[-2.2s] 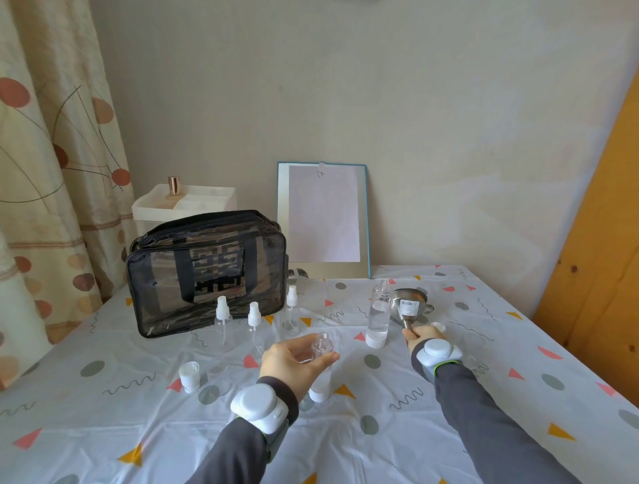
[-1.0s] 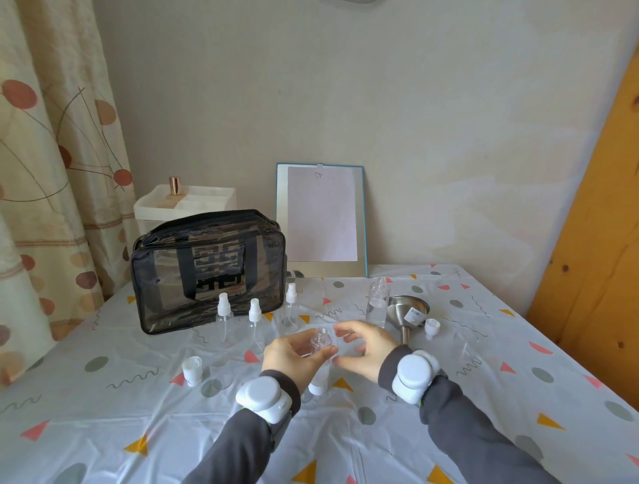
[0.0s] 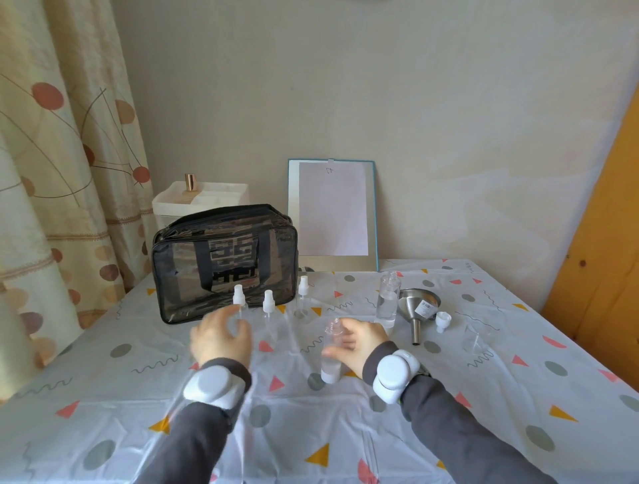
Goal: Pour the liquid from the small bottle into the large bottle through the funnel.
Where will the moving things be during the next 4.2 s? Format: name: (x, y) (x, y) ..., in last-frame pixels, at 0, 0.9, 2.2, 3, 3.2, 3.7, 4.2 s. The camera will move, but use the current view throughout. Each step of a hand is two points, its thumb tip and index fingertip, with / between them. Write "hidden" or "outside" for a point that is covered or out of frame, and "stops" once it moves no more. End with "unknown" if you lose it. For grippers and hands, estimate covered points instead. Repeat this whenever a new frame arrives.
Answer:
white pump head: (210, 350) (209, 339) (333, 313) stops
left hand: (238, 320)/(236, 306) (221, 336)/(194, 328) (339, 321)/(341, 282) (344, 339)/(335, 324) (342, 339)/(338, 327) stops
right hand: (320, 352)/(327, 329) (322, 349)/(329, 321) (323, 348)/(332, 337) (325, 349)/(333, 320) (333, 354)/(336, 308) (329, 318)/(322, 297) (327, 306)/(334, 289)

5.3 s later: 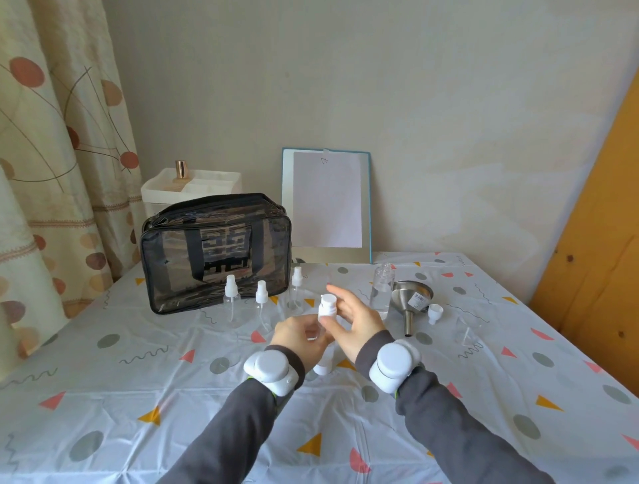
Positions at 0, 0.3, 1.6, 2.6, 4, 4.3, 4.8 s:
clear plastic cap: hidden hidden hidden hidden hidden (217, 325) (301, 300)
clear plastic cap: (467, 330) (467, 330) (463, 320) (455, 329) (454, 341) stops
left hand: (331, 327)/(331, 322) (332, 330)/(328, 318) (341, 331)/(337, 321) (341, 332)/(337, 322) (254, 345)/(214, 321) (233, 342)/(208, 328) (315, 305)/(309, 282)
right hand: (319, 319)/(323, 289) (313, 319)/(325, 295) (442, 320)/(457, 317) (440, 337)/(455, 327) (318, 329)/(329, 324) stops

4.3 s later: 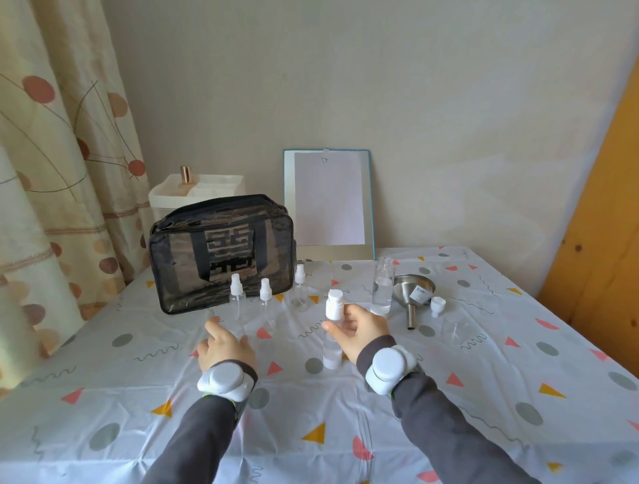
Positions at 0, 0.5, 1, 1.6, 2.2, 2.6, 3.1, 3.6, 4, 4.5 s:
clear plastic cap: (224, 321) (302, 294) (315, 279) (328, 281) (335, 298) (334, 299) (334, 299) (334, 300) (325, 297) (330, 293)
left hand: (240, 337)/(216, 324) (315, 299)/(309, 277) (317, 284)/(316, 261) (325, 298)/(347, 279) (345, 307)/(328, 280) (344, 306)/(329, 290) (346, 329)/(331, 301) (345, 329)/(344, 318) (338, 324)/(336, 312) (338, 321)/(335, 314)
right hand: (320, 324)/(330, 318) (320, 324)/(331, 314) (322, 322)/(330, 314) (331, 323)/(333, 321) (322, 322)/(331, 281) (322, 317)/(327, 293) (331, 332)/(327, 290) (330, 334)/(328, 287) (319, 337)/(336, 278) (322, 304)/(329, 287)

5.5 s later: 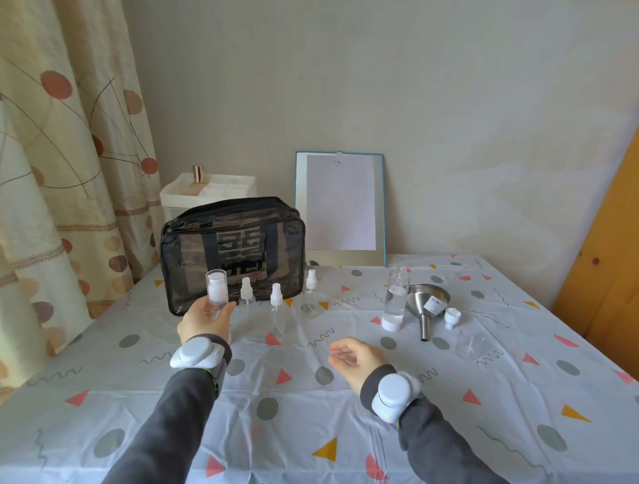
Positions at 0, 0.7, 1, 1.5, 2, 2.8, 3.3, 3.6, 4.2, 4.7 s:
small clear spray bottle: (278, 318) (278, 318) (278, 318) (284, 312) (343, 344) (338, 344) (338, 338) (341, 340) (327, 339) (308, 332)
white spray nozzle with tube: (277, 294) (277, 294) (277, 294) (283, 290) (346, 319) (343, 319) (341, 312) (349, 315) (410, 289) (358, 323)
left hand: (230, 300)/(218, 300) (268, 302)/(242, 274) (294, 321)/(263, 310) (292, 305)/(279, 303) (347, 341)/(342, 336) (351, 337)/(349, 326) (350, 337)/(343, 317) (355, 338)/(354, 325) (343, 340)/(328, 326) (326, 332)/(311, 319)
right hand: (330, 356)/(327, 347) (331, 357)/(329, 350) (333, 357)/(328, 350) (337, 351)/(334, 347) (330, 328)/(346, 324) (341, 331)/(343, 326) (352, 316)/(356, 313) (337, 320)/(340, 317) (396, 286)/(394, 292) (345, 322)/(351, 325)

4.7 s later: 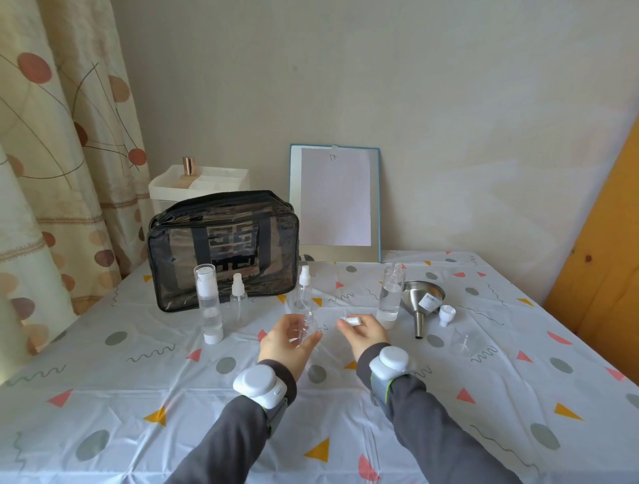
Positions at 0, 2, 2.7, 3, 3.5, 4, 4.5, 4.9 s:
steel funnel: (422, 298) (421, 298) (426, 259) (406, 242) (341, 275) (338, 283) (338, 287) (340, 293)
small clear spray bottle: (301, 330) (359, 344) (351, 347) (344, 350) (339, 349) stops
white spray nozzle with tube: (351, 321) hidden hidden hidden hidden (237, 428) (237, 428) hidden
left hand: (318, 330)/(304, 317) (382, 353)/(364, 340) (372, 356)/(353, 339) (361, 354)/(342, 338) (353, 357)/(335, 341) stops
right hand: (338, 320)/(344, 322) (411, 328)/(422, 328) (414, 284)/(409, 298) (394, 270)/(391, 280) (335, 304)/(333, 311) (331, 314)/(332, 314) (333, 323)/(335, 319) (332, 327)/(336, 323)

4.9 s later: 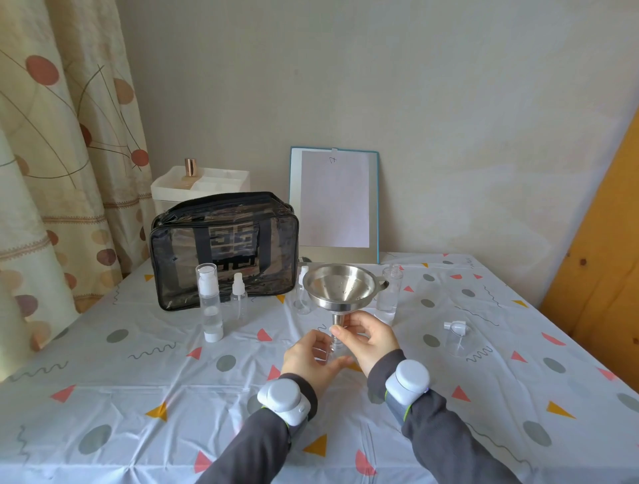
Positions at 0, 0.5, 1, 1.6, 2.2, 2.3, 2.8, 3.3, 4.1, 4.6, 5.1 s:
tall clear bottle with white base: (388, 294) (388, 294) (388, 294) (388, 294) (388, 294) (388, 294) (389, 292) (410, 265) (416, 271) stops
left hand: (352, 357)/(333, 345) (346, 340)/(347, 316) (345, 332)/(344, 327) (345, 332)/(348, 322) (346, 333)/(349, 331) stops
right hand: (331, 325)/(335, 322) (336, 329)/(335, 320) (340, 331)/(339, 321) (336, 325)/(339, 322) (388, 307)/(405, 287) (380, 298)/(405, 279) (380, 292)/(390, 279) (394, 279)/(403, 245) (395, 285)/(391, 248) (400, 284)/(388, 249) (398, 283)/(386, 249)

